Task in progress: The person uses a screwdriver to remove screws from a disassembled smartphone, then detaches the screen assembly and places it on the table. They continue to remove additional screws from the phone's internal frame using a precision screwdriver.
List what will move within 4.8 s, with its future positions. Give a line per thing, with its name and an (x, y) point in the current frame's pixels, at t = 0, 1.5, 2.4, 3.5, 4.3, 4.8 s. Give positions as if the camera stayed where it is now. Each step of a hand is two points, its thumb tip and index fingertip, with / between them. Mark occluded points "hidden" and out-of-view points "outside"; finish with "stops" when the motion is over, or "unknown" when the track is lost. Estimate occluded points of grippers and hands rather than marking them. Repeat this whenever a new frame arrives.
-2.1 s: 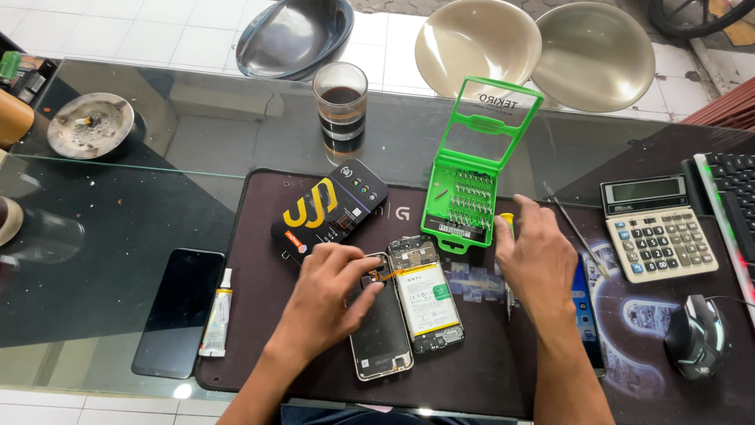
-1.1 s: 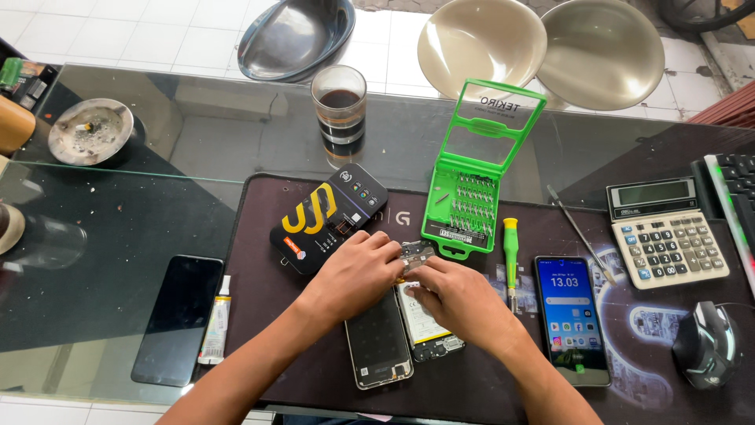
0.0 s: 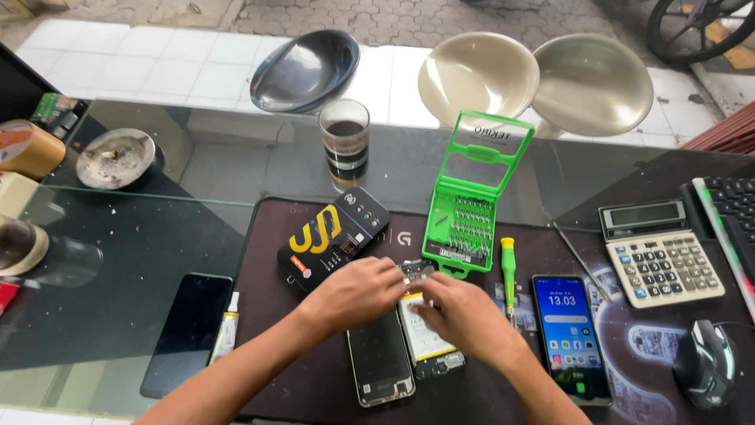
phone back cover: (379, 347) (300, 314) (267, 228) stops
left hand: (397, 294)/(394, 294) (268, 264)/(278, 243) (279, 187)/(277, 159) (393, 276)/(402, 256) (380, 263)/(391, 249) (378, 261)/(389, 247)
right hand: (413, 306)/(411, 294) (382, 399)/(395, 371) (415, 360)/(461, 317) (410, 363)/(450, 329) (415, 363)/(452, 332) (415, 366)/(464, 335)

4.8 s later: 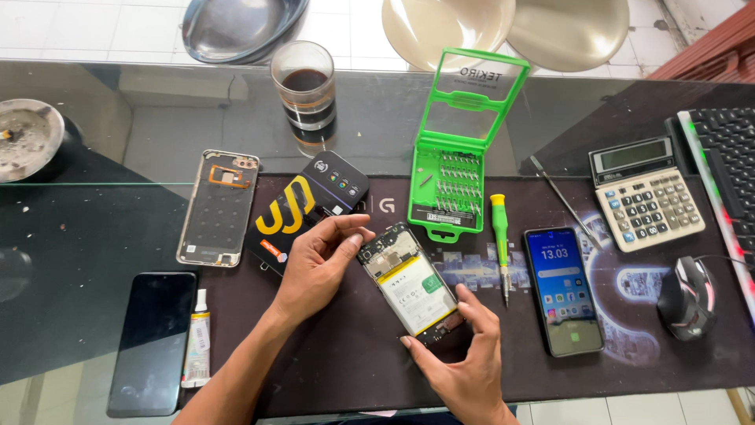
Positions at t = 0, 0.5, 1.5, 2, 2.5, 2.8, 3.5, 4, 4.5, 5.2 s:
right hand: (407, 342)/(458, 307) (421, 342)/(497, 333) (419, 345)/(495, 356) (418, 347)/(493, 366) (416, 349)/(491, 358) (417, 349)/(485, 343) (419, 354)/(482, 333) (418, 352)/(478, 340) (418, 351)/(475, 354) (419, 352)/(472, 356)

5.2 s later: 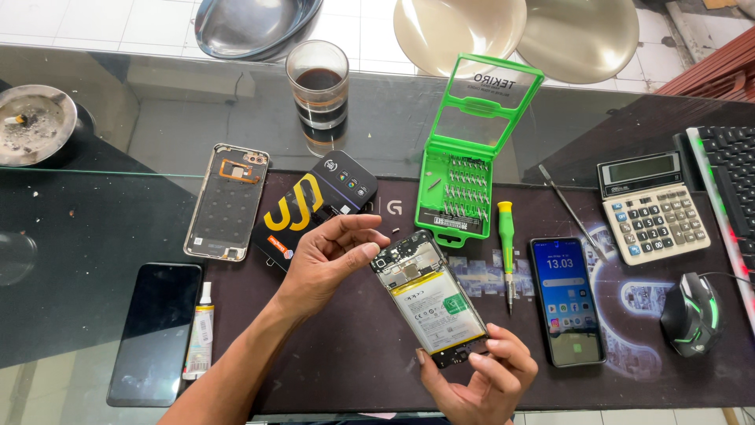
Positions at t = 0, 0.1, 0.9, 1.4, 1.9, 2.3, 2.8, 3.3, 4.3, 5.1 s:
right hand: (421, 355)/(475, 362) (420, 357)/(475, 358) (419, 360)/(473, 377) (420, 363)/(470, 384) (421, 365)/(478, 376) (421, 365)/(480, 371) (423, 363)/(480, 360) (424, 366)/(481, 361) (431, 363)/(481, 350) (431, 363)/(478, 346)

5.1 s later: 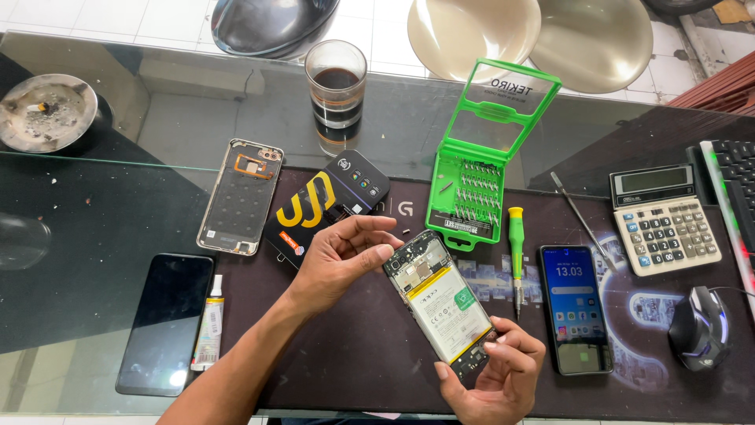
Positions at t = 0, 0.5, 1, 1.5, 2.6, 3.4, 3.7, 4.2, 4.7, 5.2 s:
opened smartphone with exposed battery: (442, 303) (440, 303) (438, 303) (436, 302) (425, 291) (515, 282) (515, 285) (524, 291) (521, 296) (509, 285)
tiny metal side buttons: (407, 231) (407, 231) (407, 231) (407, 231) (407, 231) (407, 231) (406, 233) (405, 236) (407, 208) hidden
left hand: (389, 252)/(395, 226) (389, 250)/(396, 225) (391, 252)/(398, 228) (388, 250)/(401, 232) (398, 261)/(404, 223) (412, 311)/(409, 286) (412, 292)/(405, 294) (412, 255)/(403, 253) (397, 229)/(400, 221) (255, 264)/(253, 266)
right hand: (439, 365)/(487, 350) (439, 360)/(483, 348) (443, 360)/(476, 340) (441, 360)/(468, 333) (472, 318)/(443, 312) (559, 327)/(529, 306) (563, 333)/(527, 308) (573, 340)/(529, 301) (568, 341)/(528, 303) (549, 315)/(516, 288)

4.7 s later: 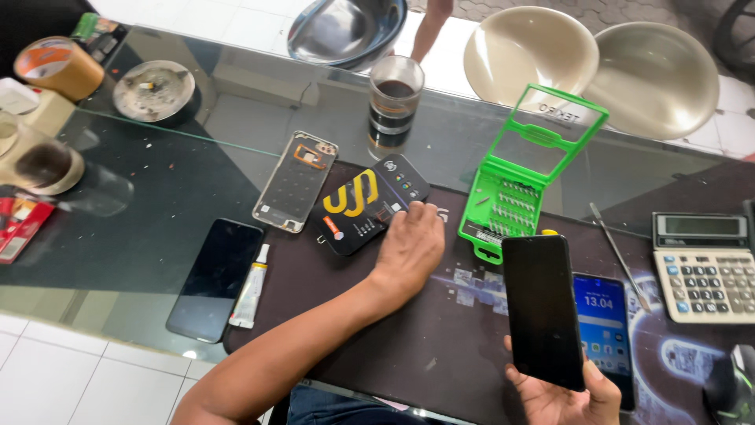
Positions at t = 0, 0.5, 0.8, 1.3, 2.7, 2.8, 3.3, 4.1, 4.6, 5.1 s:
opened smartphone with exposed battery: (544, 313) (532, 302) (518, 301) (512, 303) (455, 261) (447, 263) (448, 275) (449, 287) stops
tiny metal side buttons: (442, 214) hidden hidden hidden (301, 182) stops
left hand: (430, 233)/(434, 227) (299, 239)/(297, 241) (274, 187)/(270, 190) (299, 176)/(295, 178) (417, 218)/(493, 240) (412, 215)/(484, 229) (421, 218)/(492, 248) (423, 223)/(493, 263) (424, 222)/(492, 265) (426, 226)/(484, 256)
right hand: (587, 361)/(550, 322) (570, 336)/(539, 307) (553, 327)/(524, 301) (549, 339)/(518, 310) (440, 318)/(480, 284) (451, 306)/(486, 276) (494, 252)/(478, 246) (499, 269)/(489, 263) (499, 270)/(488, 269) (500, 267)/(494, 266)

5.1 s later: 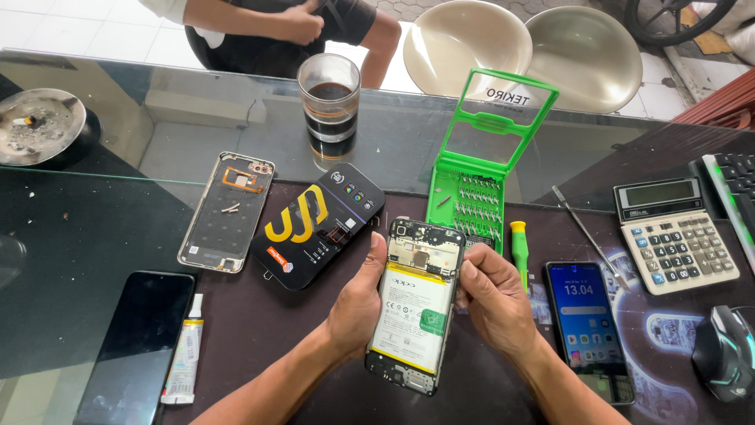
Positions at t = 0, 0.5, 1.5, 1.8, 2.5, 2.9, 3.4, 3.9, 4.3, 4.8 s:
opened smartphone with exposed battery: (415, 305) (419, 315) (415, 309) (414, 309) (414, 305) (415, 304) (404, 322) (413, 331) stops
green precision screwdriver: (520, 262) (520, 262) (520, 262) (520, 262) (520, 262) (520, 262) (536, 262) (502, 239) (486, 239) (479, 241)
left hand: (380, 237)/(449, 260) (383, 239)/(458, 272) (380, 238)/(451, 265) (382, 239)/(451, 262) (382, 243)/(444, 264) (408, 254)/(414, 243) (396, 258)/(401, 249) (392, 267)/(398, 254) stops
right hand: (468, 269)/(462, 269) (470, 263)/(463, 272) (469, 268)/(458, 272) (469, 273)/(459, 277) (468, 274)/(459, 276) (544, 228)/(554, 206) (527, 252)/(536, 209) (507, 249)/(559, 201) (483, 252)/(523, 208) (475, 252)/(514, 212)

